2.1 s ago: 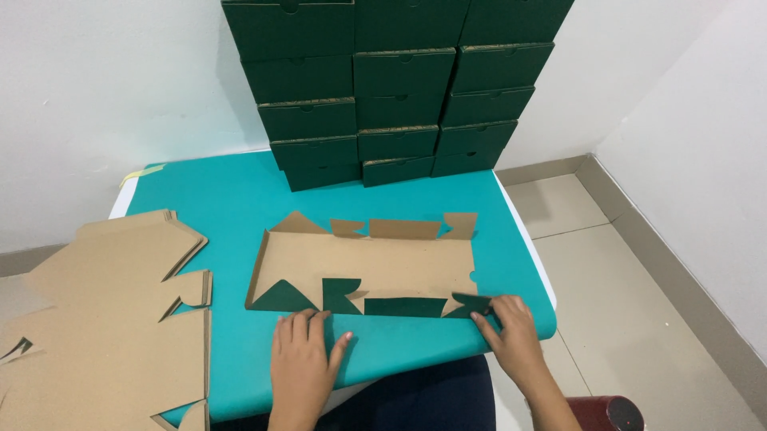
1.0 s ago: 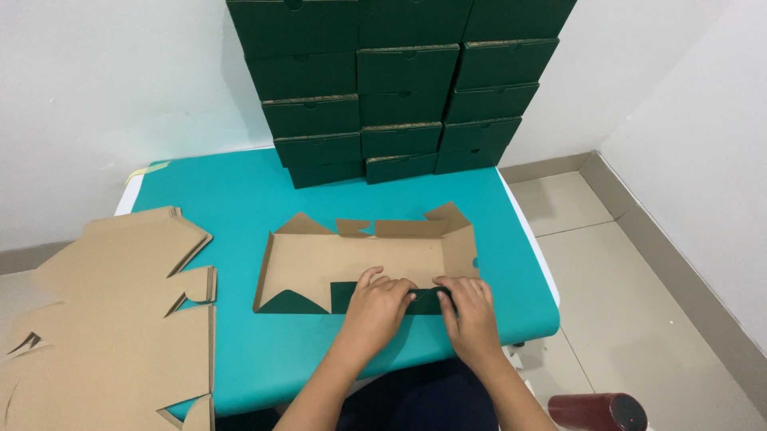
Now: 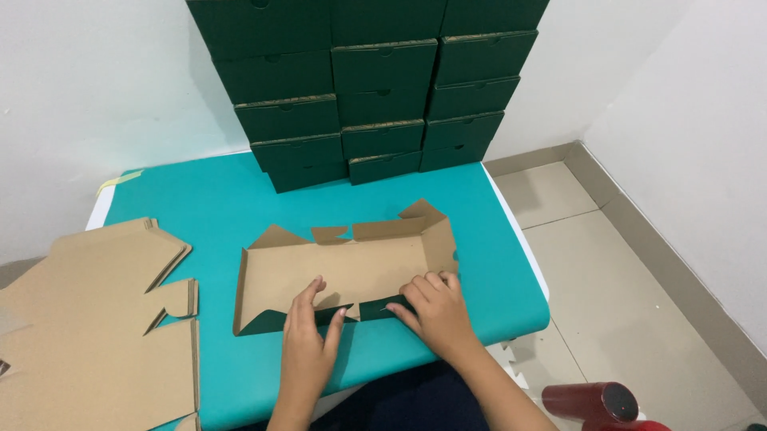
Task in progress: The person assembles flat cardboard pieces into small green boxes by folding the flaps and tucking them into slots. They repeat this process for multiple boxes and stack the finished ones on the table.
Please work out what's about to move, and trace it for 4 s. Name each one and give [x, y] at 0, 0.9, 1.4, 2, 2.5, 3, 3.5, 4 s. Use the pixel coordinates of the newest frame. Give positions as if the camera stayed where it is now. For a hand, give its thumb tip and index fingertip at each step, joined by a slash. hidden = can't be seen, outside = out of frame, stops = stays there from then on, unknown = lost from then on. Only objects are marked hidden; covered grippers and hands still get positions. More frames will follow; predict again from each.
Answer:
left hand: [342, 312]/[326, 282] [367, 315]/[368, 291] [380, 310]/[386, 293] [386, 315]/[383, 291] [387, 314]/[388, 299] [387, 314]/[390, 301] [392, 312]/[393, 299] [390, 314]/[402, 292]
right hand: [387, 305]/[405, 298] [393, 303]/[404, 303] [397, 302]/[404, 305] [401, 301]/[405, 303] [400, 302]/[405, 304] [400, 302]/[404, 304] [402, 304]/[402, 303] [406, 304]/[407, 302]

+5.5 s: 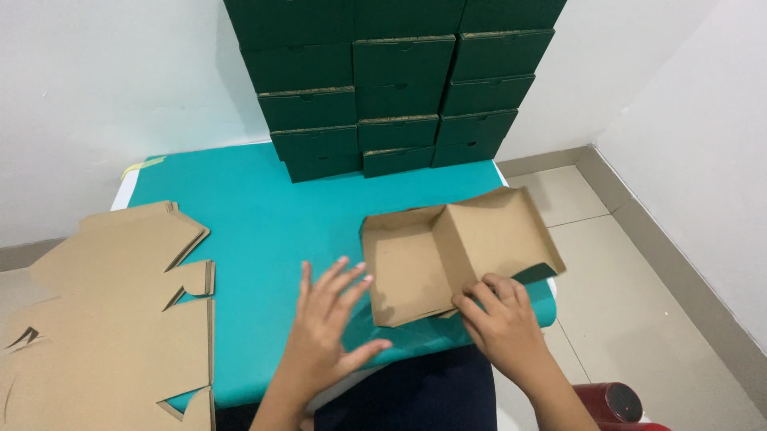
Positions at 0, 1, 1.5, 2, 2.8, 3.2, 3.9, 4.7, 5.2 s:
green and brown cardboard box: [453, 255] [425, 256] [422, 257] [424, 255] [412, 237] [409, 225] [406, 238] [408, 254] [410, 257]
left hand: [384, 339]/[369, 279] [395, 319]/[397, 303] [383, 314]/[382, 306] [398, 311]/[391, 310] [363, 223]/[359, 207] [359, 216]/[358, 196] [357, 221]/[368, 199] [356, 225]/[376, 206] [378, 242]/[369, 197]
right hand: [462, 310]/[457, 301] [413, 307]/[407, 297] [413, 307]/[407, 297] [415, 310]/[405, 291] [458, 253]/[451, 256] [478, 188]/[457, 183] [461, 208]/[454, 198] [470, 198]/[436, 205] [473, 215]/[448, 213]

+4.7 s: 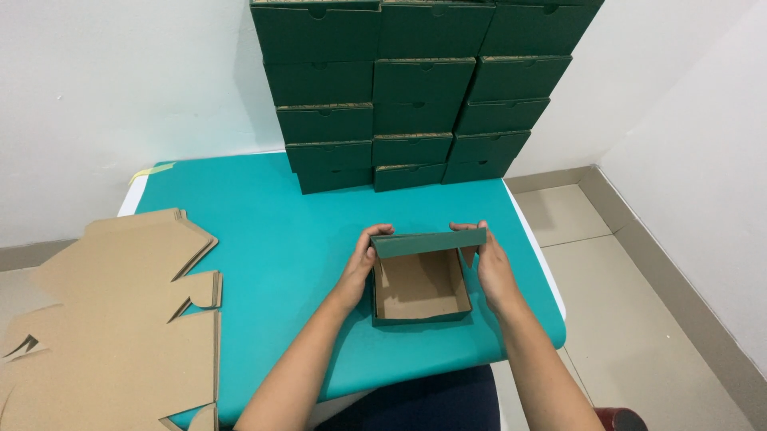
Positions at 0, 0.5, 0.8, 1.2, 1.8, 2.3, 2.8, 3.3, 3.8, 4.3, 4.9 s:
left hand: [373, 245]/[391, 225] [395, 263]/[384, 216] [394, 265]/[385, 217] [395, 266]/[388, 218] [394, 267]/[387, 219] [397, 269]/[384, 217] [375, 273]/[380, 235] [372, 269]/[379, 238] [367, 267]/[377, 240] [367, 271]/[378, 242] [362, 277]/[377, 249]
right hand: [487, 222]/[451, 227] [490, 238]/[463, 235] [497, 241]/[466, 239] [470, 272]/[470, 241] [481, 272]/[470, 239] [477, 277]/[467, 241] [477, 281]/[463, 243] [477, 287]/[462, 245] [478, 287]/[461, 247] [475, 289]/[460, 249] [472, 294]/[456, 251]

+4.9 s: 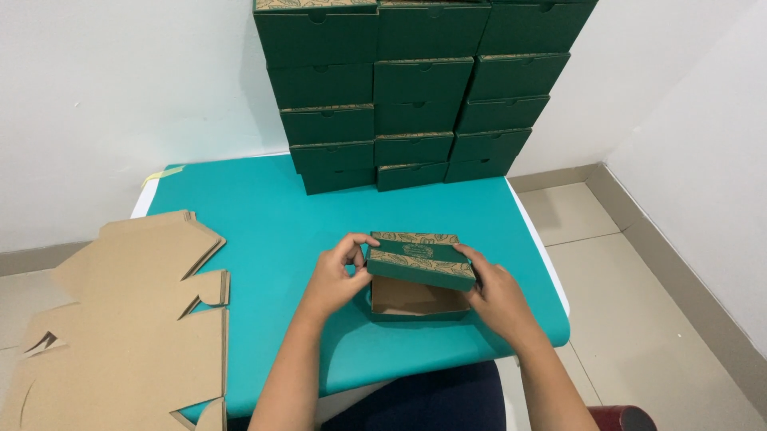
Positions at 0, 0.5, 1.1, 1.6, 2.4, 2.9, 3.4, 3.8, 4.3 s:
green and brown cardboard box: [419, 274] [420, 273] [419, 272] [420, 270] [420, 274] [420, 274] [419, 275] [421, 276] [396, 242]
left hand: [362, 272]/[376, 245] [359, 276]/[374, 239] [375, 285]/[378, 241] [382, 314]/[376, 262] [376, 315]/[382, 296] [379, 316]/[383, 297] [376, 317]/[380, 311] [401, 339]/[376, 301] [420, 341]/[344, 289]
right hand: [470, 288]/[454, 246] [473, 289]/[455, 245] [462, 286]/[453, 243] [462, 294]/[455, 249] [468, 311]/[453, 283] [465, 308]/[452, 283] [465, 310]/[453, 300] [464, 315]/[472, 293] [444, 291]/[460, 258]

